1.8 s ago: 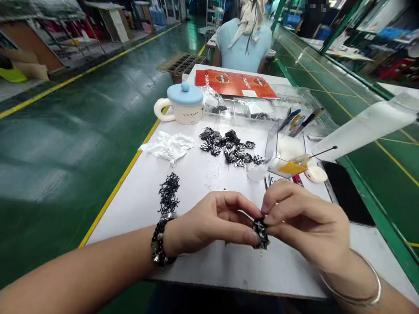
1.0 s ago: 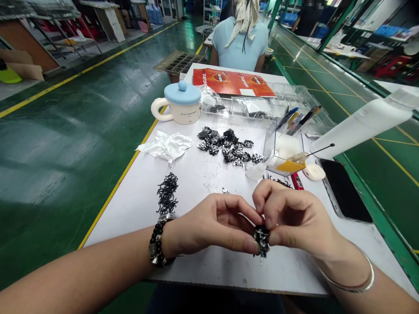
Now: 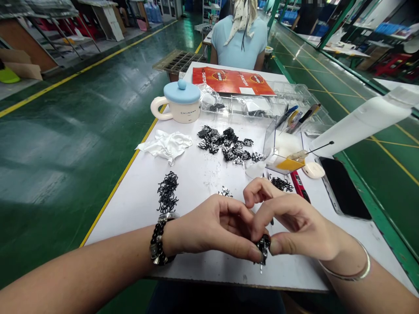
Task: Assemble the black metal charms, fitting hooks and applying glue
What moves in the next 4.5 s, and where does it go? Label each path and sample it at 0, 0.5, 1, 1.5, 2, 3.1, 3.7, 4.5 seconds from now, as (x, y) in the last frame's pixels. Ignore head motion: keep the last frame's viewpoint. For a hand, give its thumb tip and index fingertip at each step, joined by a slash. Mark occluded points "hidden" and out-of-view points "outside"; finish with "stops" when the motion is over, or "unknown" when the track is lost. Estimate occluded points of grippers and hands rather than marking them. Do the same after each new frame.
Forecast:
black and silver metal charm: (263, 249) (262, 250) (260, 246) (261, 243) (259, 236) (252, 205) (238, 181) (232, 176)
left hand: (261, 269)/(259, 237) (263, 266)/(264, 241) (263, 260)/(256, 239) (263, 254)/(257, 237) (254, 233)/(264, 221) (252, 204)/(252, 198) (234, 180)/(238, 179) (228, 172)/(230, 174)
right hand: (270, 257)/(257, 243) (268, 254)/(265, 246) (263, 249)/(263, 240) (268, 252)/(254, 236) (297, 213)/(289, 195) (298, 207)/(299, 208) (255, 215)/(252, 213) (286, 200)/(291, 196)

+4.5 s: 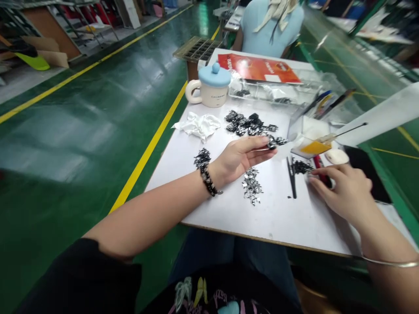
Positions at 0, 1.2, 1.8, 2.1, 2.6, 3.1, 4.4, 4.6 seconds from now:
black and silver metal charm: (270, 143) (276, 150) (281, 163) (281, 165) (284, 155) (280, 157) (281, 162) (280, 162)
tiny black metal hook: hidden hidden hidden hidden (288, 163) (297, 160) hidden hidden
left hand: (267, 139)/(269, 141) (277, 149)/(277, 147) (286, 158)/(284, 158) (288, 159)/(286, 161) (284, 150)/(287, 151) (279, 153)/(283, 154) (279, 161)/(278, 159) (278, 161)/(277, 159)
right hand: (308, 178)/(313, 175) (322, 162)/(321, 161) (294, 167)/(292, 162) (293, 168)/(291, 165) (294, 165)/(293, 160) (301, 165)/(304, 160) (294, 166)/(291, 164) (293, 167)/(290, 164)

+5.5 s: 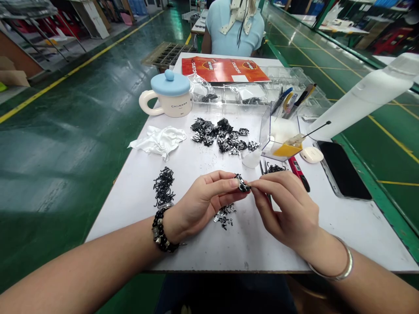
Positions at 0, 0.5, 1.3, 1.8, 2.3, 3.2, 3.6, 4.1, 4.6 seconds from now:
black and silver metal charm: (242, 184) (238, 181) (255, 191) (248, 201) (247, 201) (243, 197) (243, 196) (239, 196) (240, 186)
left hand: (241, 182)/(239, 181) (238, 180)/(236, 178) (250, 218)/(262, 177) (243, 205)/(261, 198) (247, 211)/(248, 201) (239, 208)/(242, 206) (242, 207)/(241, 209) (234, 204)/(239, 202) (240, 186)/(233, 184)
right hand: (256, 194)/(251, 187) (254, 203)/(246, 182) (259, 199)/(256, 187) (251, 203)/(247, 198) (252, 202)/(251, 198) (241, 208)/(237, 191) (243, 208)/(235, 192) (262, 183)/(258, 173) (238, 201)/(243, 179)

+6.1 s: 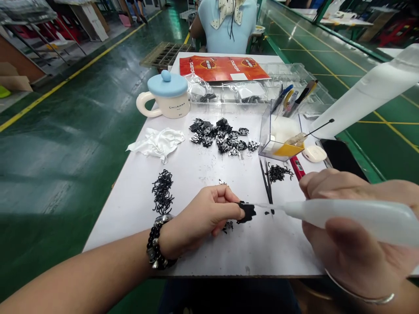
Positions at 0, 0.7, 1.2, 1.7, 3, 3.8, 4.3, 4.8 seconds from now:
black and silver metal charm: (245, 212) (244, 213) (245, 210) (244, 210) (244, 208) (244, 208) (244, 209) (241, 203)
small translucent glue bottle: hidden hidden (347, 229) (367, 184) (247, 161) stops
thin black applicator stick: (309, 133) (309, 133) (309, 133) (309, 133) (303, 169) (287, 186) (302, 178) (318, 169)
left hand: (245, 213)/(238, 209) (246, 213)/(237, 208) (245, 212)/(237, 206) (245, 212)/(236, 206) (243, 210)/(235, 205) (243, 209)/(235, 203) (242, 210)/(235, 202) (241, 205)/(232, 200)

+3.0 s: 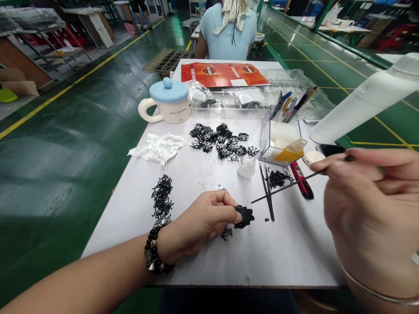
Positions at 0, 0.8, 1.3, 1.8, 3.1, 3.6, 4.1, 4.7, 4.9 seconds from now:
thin black applicator stick: (301, 180) (285, 197) (301, 189) (317, 179) (291, 188) (276, 187) (279, 188) (283, 201) (305, 188)
right hand: (321, 171)/(350, 158) (303, 181)/(324, 169) unknown

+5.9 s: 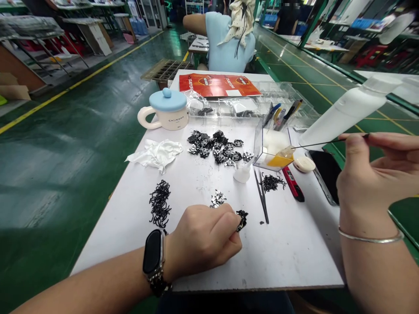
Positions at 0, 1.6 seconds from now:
black and silver metal charm: (241, 220) (235, 212)
thin black applicator stick: (329, 142) (292, 148)
left hand: (227, 230)/(233, 235) (232, 216)/(237, 200)
right hand: (341, 141)/(368, 137) (247, 213)/(245, 208)

